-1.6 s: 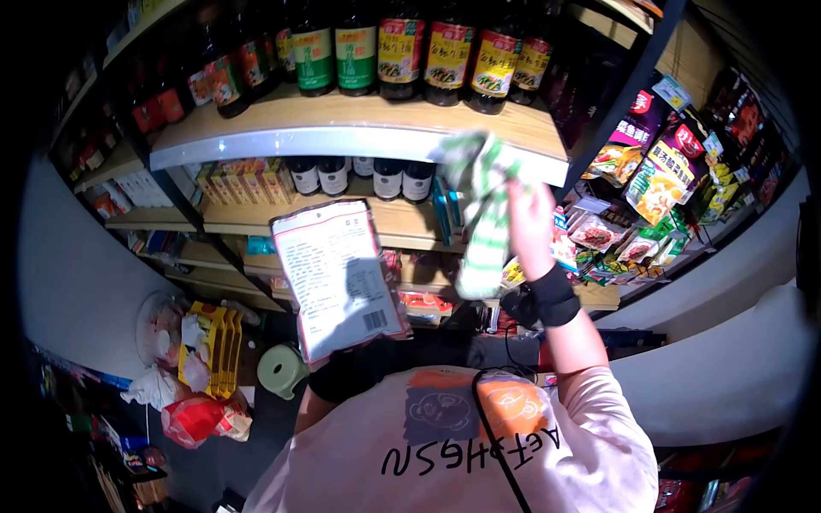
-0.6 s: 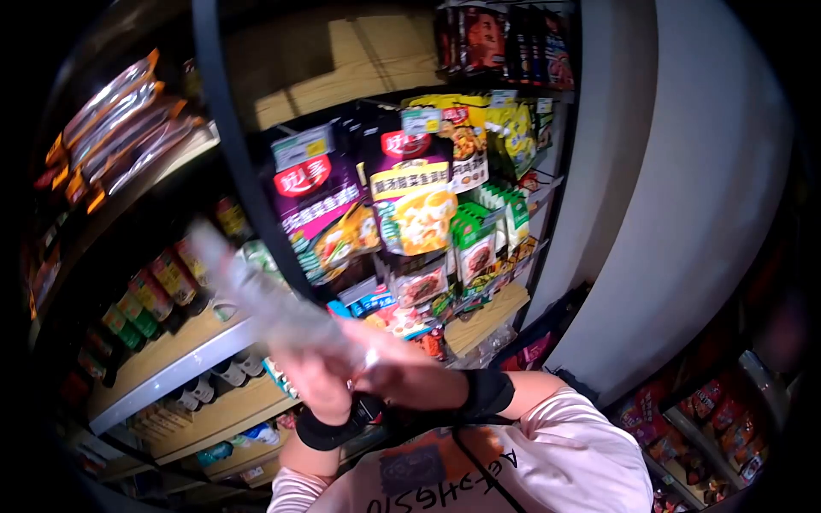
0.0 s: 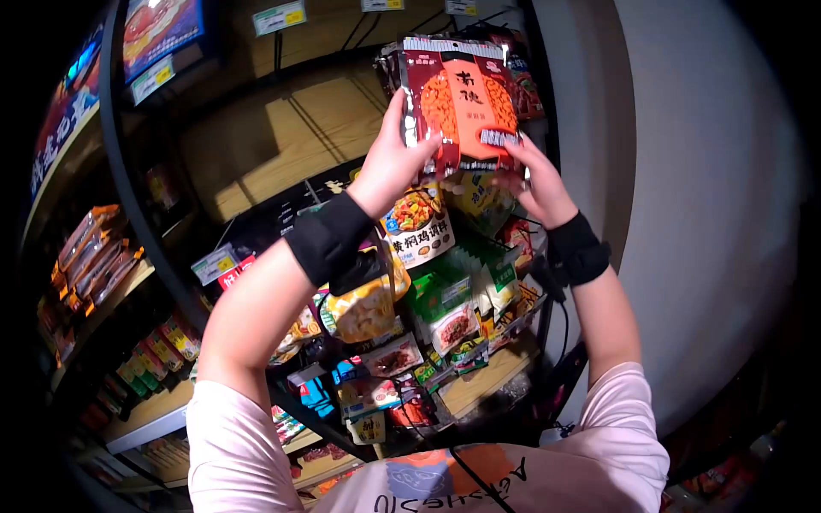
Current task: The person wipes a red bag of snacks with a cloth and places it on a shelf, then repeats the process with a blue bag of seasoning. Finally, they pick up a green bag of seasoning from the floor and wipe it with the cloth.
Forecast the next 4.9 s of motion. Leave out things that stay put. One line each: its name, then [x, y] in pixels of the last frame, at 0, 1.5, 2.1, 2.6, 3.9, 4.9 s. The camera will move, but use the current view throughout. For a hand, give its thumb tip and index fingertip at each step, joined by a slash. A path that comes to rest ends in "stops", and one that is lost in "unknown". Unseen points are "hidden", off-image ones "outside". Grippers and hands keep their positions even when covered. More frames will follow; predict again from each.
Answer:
red snack bag with white back: [458, 105] [443, 70] [443, 68] hidden hidden hidden
blue hot pot seasoning bag: [361, 391] [361, 391] [361, 391] [361, 391] [360, 393] [292, 452]
left hand: [440, 136]/[406, 94] [429, 91]/[416, 76] [441, 77]/[438, 52] [436, 113]/[438, 92] [351, 405]/[354, 407] [305, 482]/[304, 474]
right hand: [513, 140]/[497, 127] [460, 99]/[458, 76] [426, 101]/[432, 82] [442, 120]/[432, 101] [388, 389]/[390, 393] [331, 472]/[314, 453]

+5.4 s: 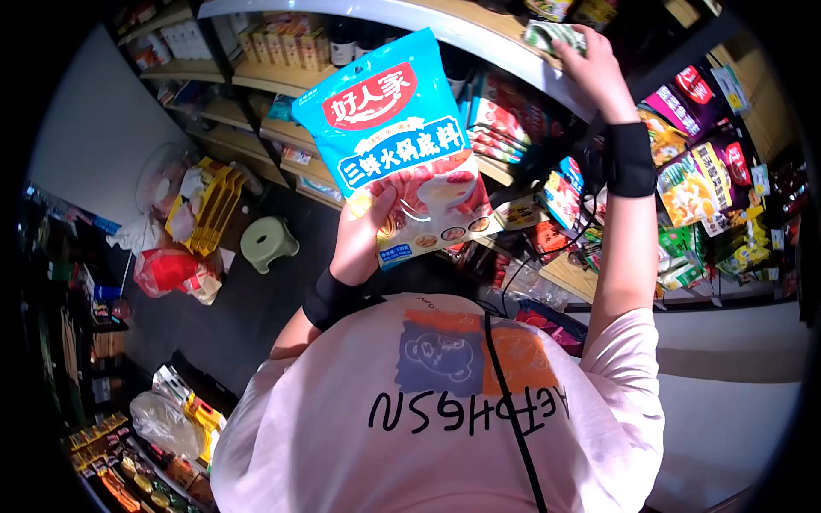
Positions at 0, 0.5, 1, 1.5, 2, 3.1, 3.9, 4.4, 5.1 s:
green and white striped cloth: [553, 38] [567, 35] [411, 117] [406, 140] [412, 126] [452, 227] [438, 182] [429, 239] [658, 111]
blue hot pot seasoning bag: [395, 151] [343, 152] [464, 152] [458, 161] [408, 188] [400, 157] [379, 182] [371, 155] [344, 184]
left hand: [391, 185]/[403, 173] [303, 179]/[334, 159] [370, 162]/[410, 166] [373, 163]/[404, 158] [388, 170]/[406, 168] [373, 158]/[396, 151] [375, 182]/[398, 178] [363, 165]/[387, 161] [318, 175]/[336, 175]
right hand: [557, 43]/[576, 26] [558, 36]/[584, 28] [410, 202]/[381, 137] [410, 234]/[381, 178] [438, 207]/[422, 167] [434, 220]/[424, 192] [432, 208]/[416, 192] [448, 255]/[426, 219] [629, 97]/[678, 69]

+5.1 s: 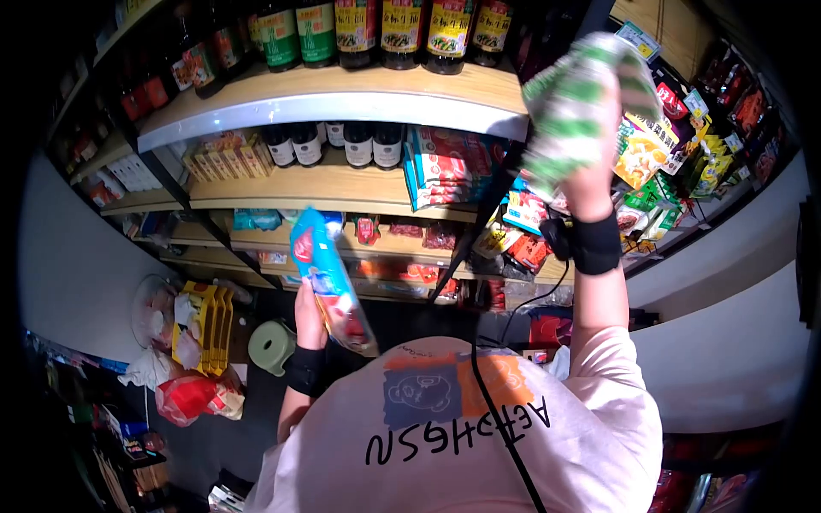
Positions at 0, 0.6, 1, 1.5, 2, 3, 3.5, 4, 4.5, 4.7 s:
green and white striped cloth: [577, 109] [494, 86] [502, 95] stops
blue hot pot seasoning bag: [328, 280] [371, 256] [563, 188] [777, 173] hidden hidden hidden [763, 96] stops
left hand: [303, 281]/[319, 275] [325, 270]/[346, 256] [517, 197]/[529, 186] [766, 184]/[777, 145] unknown
right hand: [546, 118]/[580, 67] [522, 132]/[507, 104] [591, 269]/[585, 230] [775, 215]/[767, 195] [784, 157]/[776, 143] [780, 146]/[771, 135] unknown

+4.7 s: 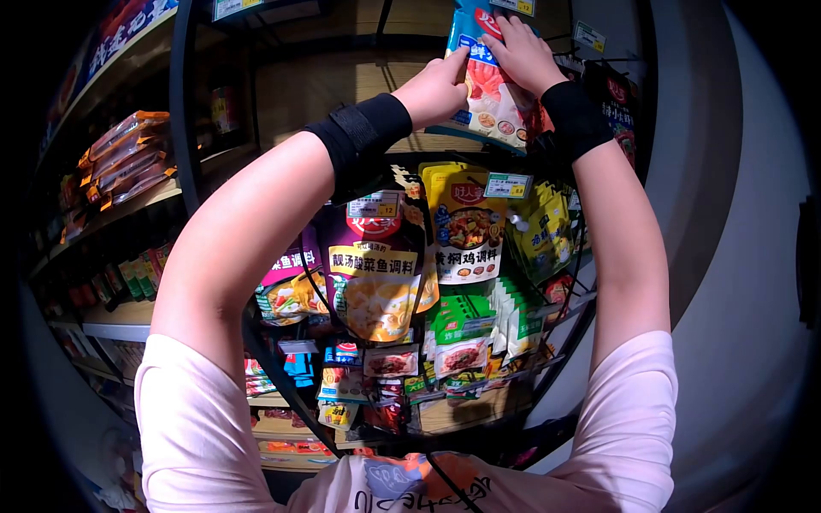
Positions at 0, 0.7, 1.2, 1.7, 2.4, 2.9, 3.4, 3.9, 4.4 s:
blue hot pot seasoning bag: [491, 77] [485, 77] [474, 81] [465, 86] [311, 295] hidden hidden hidden hidden
blue hot pot seasoning bag: [343, 372] [343, 372] [343, 372] [343, 372] [343, 372] [336, 375] [346, 377] [336, 383] [352, 413]
left hand: [465, 85]/[466, 51] [469, 75]/[469, 39] [455, 83]/[459, 57] [459, 111]/[446, 99] [204, 384]/[202, 344] [323, 397]/[316, 385] [336, 385]/[332, 383] [322, 382]/[319, 383] [325, 447]/[321, 438]
right hand: [488, 39]/[501, 15] [492, 41]/[501, 16] [479, 57]/[487, 37] [474, 124]/[467, 106] [392, 404]/[365, 380] [357, 407]/[353, 403] [377, 425]/[372, 419] [381, 418]/[374, 413] [367, 436]/[364, 428]

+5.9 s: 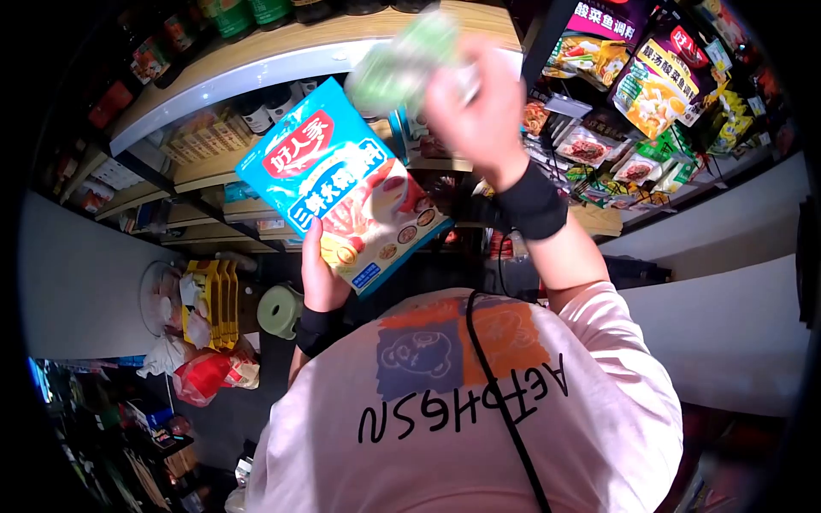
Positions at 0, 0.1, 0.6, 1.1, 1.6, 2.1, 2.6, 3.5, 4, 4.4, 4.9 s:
green and white striped cloth: [404, 64] [345, 191] [432, 169] [420, 214] [459, 204] [365, 266] [408, 211] [552, 162] [354, 291] [504, 45] [482, 3]
blue hot pot seasoning bag: [344, 187] [327, 169] [402, 181] [359, 164] [335, 165] [304, 193] [351, 222] [393, 204] [320, 199] [313, 230] [326, 204]
left hand: [313, 218]/[342, 198] [331, 218]/[358, 197] [393, 214]/[406, 199] [327, 189]/[357, 170] [291, 189]/[310, 171] [320, 190]/[349, 160] [327, 212]/[385, 188] [373, 190]/[437, 187] [321, 197]/[364, 179] [306, 222]/[351, 192] [328, 213]/[338, 183]
right hand: [429, 78]/[445, 50] [370, 207]/[347, 159] [451, 136]/[464, 87] [434, 194]/[432, 154] [463, 170]/[429, 158] [369, 275]/[340, 227] [408, 188]/[393, 157] [578, 164]/[564, 144] [414, 290]/[388, 286] outside [482, 209]/[463, 123]

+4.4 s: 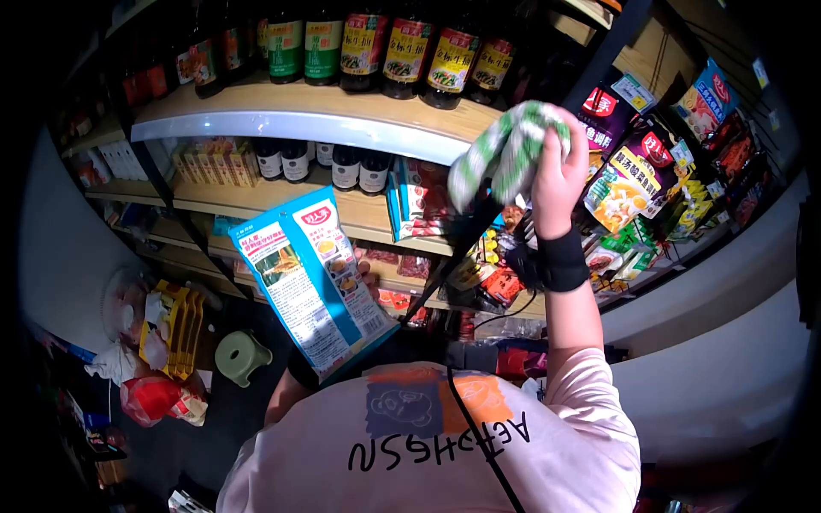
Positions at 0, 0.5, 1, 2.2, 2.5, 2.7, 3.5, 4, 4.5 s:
green and white striped cloth: [505, 154] [485, 113] stops
blue hot pot seasoning bag: [314, 282] [340, 262] [700, 199] [765, 173] [763, 168] [763, 166] [733, 128] [715, 109] hidden
left hand: [315, 273]/[357, 256] [341, 269]/[350, 246] [681, 222]/[691, 161] [762, 165]/[765, 144] [759, 160]/[763, 139] [759, 159]/[763, 138] [725, 126]/[727, 106] [699, 123]/[689, 114] [755, 273]/[760, 265]
right hand: [549, 129]/[548, 111] [477, 284]/[473, 219] [682, 258]/[676, 230] [764, 196]/[758, 183] [763, 191]/[757, 179] [762, 188]/[756, 177] [729, 144]/[737, 132] [709, 133]/[715, 115] [744, 235]/[745, 218]

